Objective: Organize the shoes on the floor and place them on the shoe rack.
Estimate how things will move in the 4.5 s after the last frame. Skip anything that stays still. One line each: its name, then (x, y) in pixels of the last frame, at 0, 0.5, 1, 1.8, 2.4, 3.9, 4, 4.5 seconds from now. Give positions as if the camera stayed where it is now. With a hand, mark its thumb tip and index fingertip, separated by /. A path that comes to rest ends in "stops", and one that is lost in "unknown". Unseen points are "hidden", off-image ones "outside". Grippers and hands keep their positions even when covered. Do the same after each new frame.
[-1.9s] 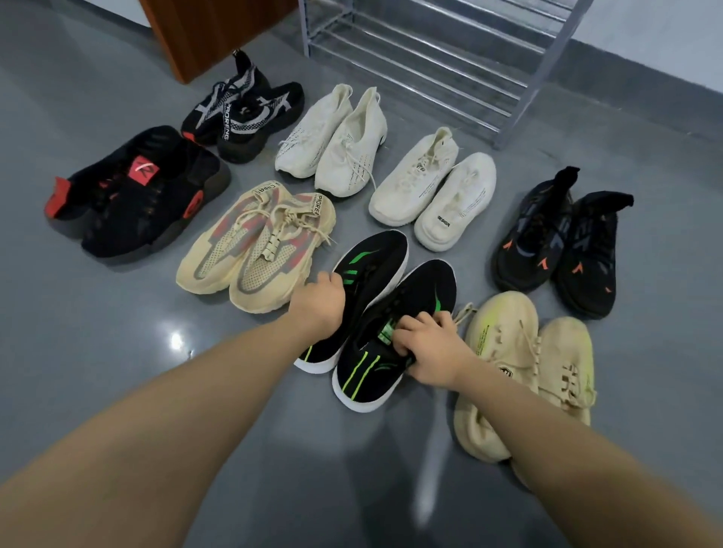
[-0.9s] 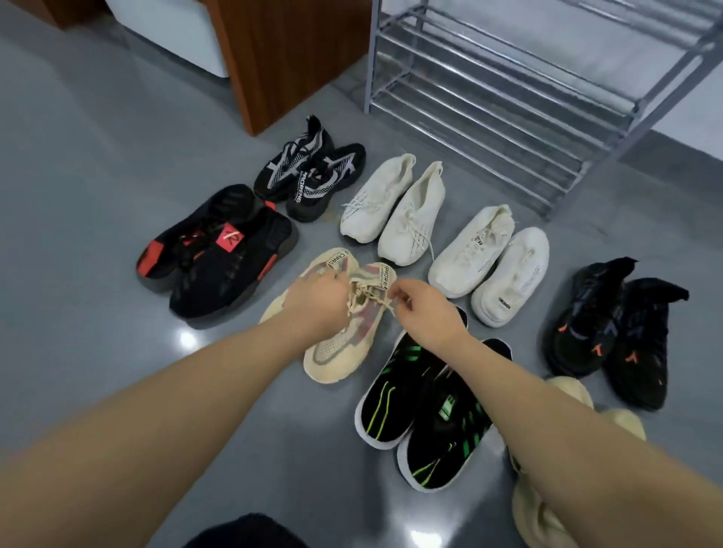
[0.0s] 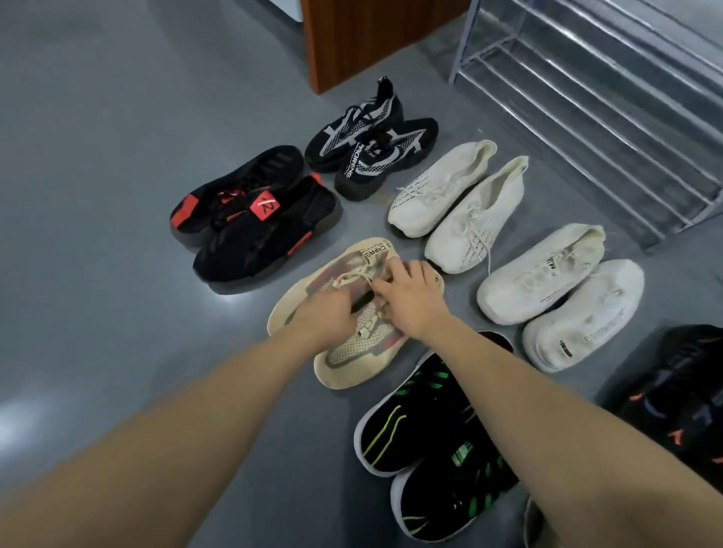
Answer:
beige sneaker with pink and grey stripes: (373, 337) (372, 255) (346, 217) (299, 225) (317, 230) (332, 272) (332, 272) (338, 269)
beige sneaker with pink and grey stripes: (322, 288) (322, 288) (322, 288) (328, 295) (382, 266) (382, 313) (381, 319) (363, 336)
left hand: (361, 309)/(368, 296) (365, 251)/(303, 229) (327, 205)/(307, 194) (259, 216)/(254, 186) (279, 231)/(268, 200) (330, 285)/(338, 271) (327, 281)/(338, 272) (348, 287)/(355, 282)
right hand: (382, 300)/(375, 284) (401, 236)/(409, 240) (366, 208)/(375, 217) (361, 302)/(346, 287) (375, 274)/(376, 269) (369, 302)/(365, 302) (373, 309)/(368, 307) (368, 309)/(361, 286)

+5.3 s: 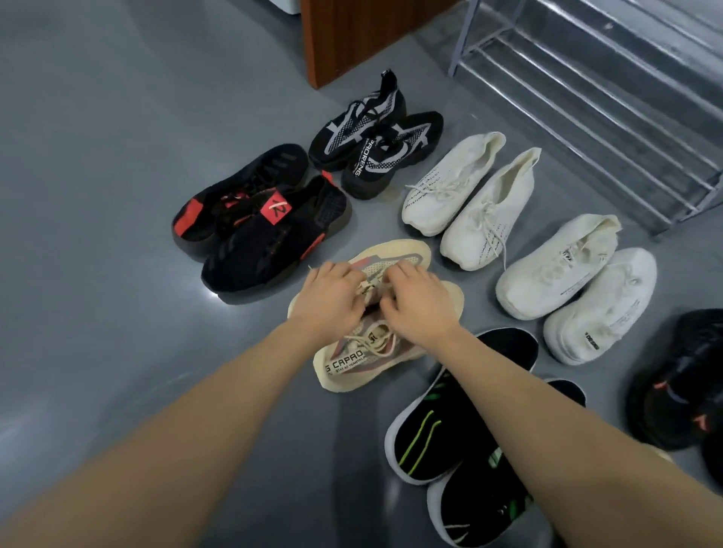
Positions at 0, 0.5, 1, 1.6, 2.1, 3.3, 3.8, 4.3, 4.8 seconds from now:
beige sneaker with pink and grey stripes: (384, 341) (377, 321) stops
black sneaker with red tabs: (277, 240) (277, 240) (281, 228) (264, 251) (260, 198) (218, 127) (205, 137) (253, 175) (260, 207)
black sneaker with red tabs: (235, 198) (235, 198) (235, 198) (235, 198) (235, 198) (247, 209) (272, 216) (312, 240) (305, 267)
left hand: (363, 288)/(367, 267) (351, 203)/(349, 194) (293, 188)/(285, 173) (283, 216)/(285, 207) (289, 165)/(286, 151) (181, 116)/(190, 83) (160, 111)/(178, 85) (214, 147)/(234, 126) (213, 185)/(240, 167)
right hand: (385, 289)/(389, 285) (401, 225)/(390, 215) (339, 196)/(324, 165) (292, 202)/(289, 201) (307, 166)/(317, 180) (245, 132)/(245, 156) (242, 198)/(266, 179) (298, 224)/(308, 208) (293, 237)/(305, 226)

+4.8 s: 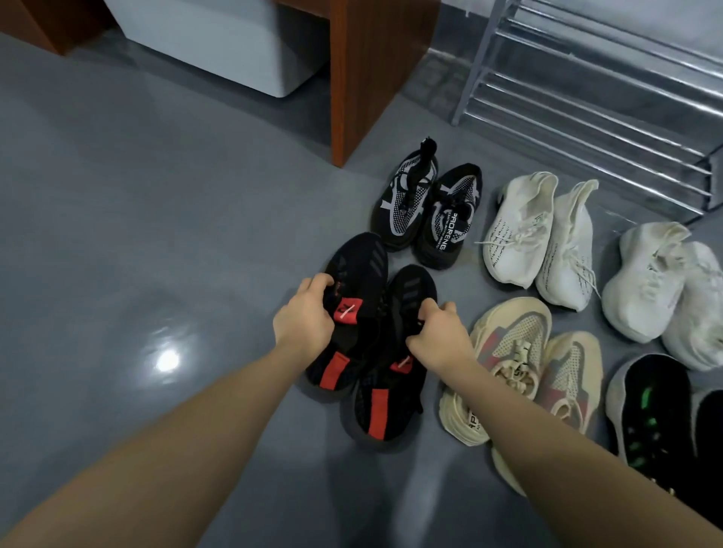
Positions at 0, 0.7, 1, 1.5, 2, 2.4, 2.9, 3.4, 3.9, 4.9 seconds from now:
black and white patterned sneaker: (450, 215) (450, 215) (450, 215) (450, 215) (450, 215) (447, 216) (441, 223) (438, 233) (452, 217) (367, 187)
left hand: (312, 308)/(330, 278) (312, 317)/(325, 281) (333, 311)/(353, 266) (347, 231)/(373, 198) (385, 160)/(402, 141) (430, 159)/(435, 155) (448, 199)/(441, 191) (443, 205)/(436, 198) (459, 189)/(451, 168) (355, 154)/(363, 141)
right hand: (417, 337)/(421, 320) (419, 327)/(428, 315) (415, 309)/(426, 297) (425, 250)/(425, 247) (458, 192)/(454, 190) (489, 183)/(486, 175) (471, 217)/(461, 199) (461, 196)/(471, 200) (493, 198)/(488, 188) (425, 193)/(414, 172)

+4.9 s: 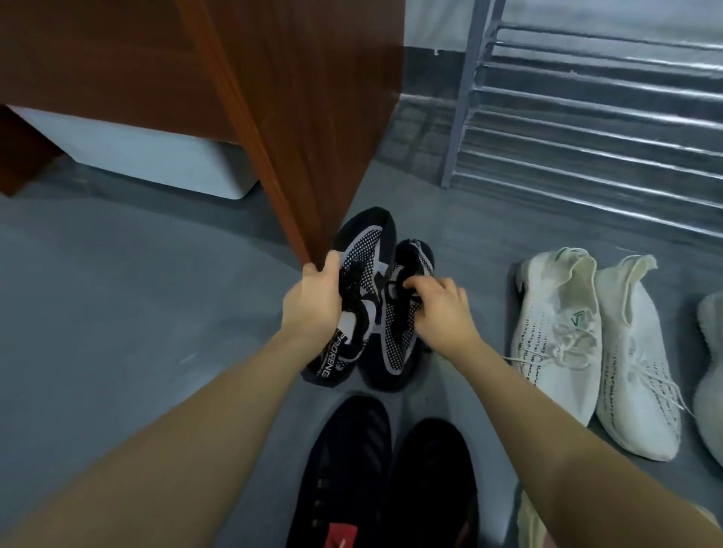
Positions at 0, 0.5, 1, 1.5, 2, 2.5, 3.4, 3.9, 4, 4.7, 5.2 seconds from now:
black and white patterned sneaker: (352, 294) (368, 303) (378, 260) (386, 293) (393, 298) (397, 309) (415, 317) (457, 297) stops
black and white patterned sneaker: (401, 314) (436, 312) (458, 278) (449, 321) (448, 323) (466, 316) (467, 326) (490, 304) stops
white knit sneaker with dashed lines: (636, 358) (636, 358) (636, 358) (636, 358) (636, 358) (636, 358) (636, 358) (636, 358) (636, 358) (675, 329) (659, 293)
left hand: (322, 287)/(330, 264) (343, 289)/(348, 267) (346, 251)/(356, 215) (361, 282)/(376, 251) (360, 298)/(375, 267) (366, 300)/(383, 272) (442, 284)/(446, 260) (555, 322)/(581, 294) (567, 332)/(608, 292) (595, 284)/(649, 248) (538, 301)/(545, 272)
right hand: (422, 309)/(403, 280) (428, 319)/(425, 303) (452, 283)/(453, 267) (453, 291)/(461, 290) (437, 310)/(443, 303) (445, 302)/(452, 307) (490, 308)/(504, 311) (597, 322)/(627, 315) (611, 334)/(629, 311) (645, 347)/(632, 317) (638, 306)/(614, 283)

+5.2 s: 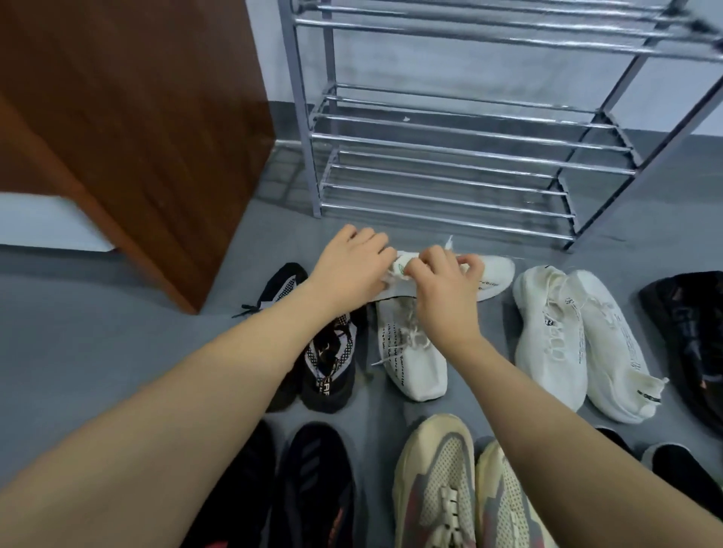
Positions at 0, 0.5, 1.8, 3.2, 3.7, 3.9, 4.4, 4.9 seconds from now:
white knit sneaker with dashed lines: (441, 277) (362, 277) (317, 276) (381, 275) (398, 330) (398, 329) (401, 327) (411, 317)
white knit sneaker with dashed lines: (410, 339) (410, 339) (448, 316) (457, 310) (452, 329) (452, 330) (456, 328) (470, 326)
left hand: (373, 300)/(371, 275) (313, 305)/(340, 292) (313, 325)/(335, 296) (394, 292)/(401, 277) (422, 342)/(408, 340) (425, 382)/(407, 357) (388, 382)/(410, 355) (409, 369)/(434, 345)
right hand: (436, 290)/(416, 275) (407, 290)/(419, 265) (448, 338)/(428, 325) (446, 306)/(447, 303) (453, 317)/(450, 289) (438, 324)/(454, 300) (436, 382)/(435, 356) (474, 382)/(457, 366)

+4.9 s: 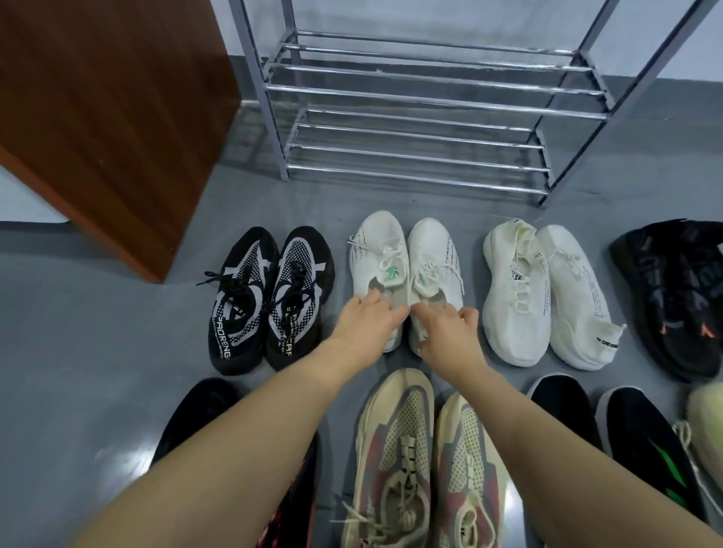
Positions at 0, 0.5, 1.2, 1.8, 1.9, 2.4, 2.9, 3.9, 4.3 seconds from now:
white knit sneaker with dashed lines: (380, 277) (378, 278) (377, 261) stops
white knit sneaker with dashed lines: (435, 282) (432, 285) (443, 263) stops
left hand: (373, 327)/(399, 303) (392, 332)/(392, 304) (410, 119)/(404, 126) unknown
right hand: (438, 337)/(421, 322) (410, 311)/(417, 308) (530, 150)/(499, 156) unknown

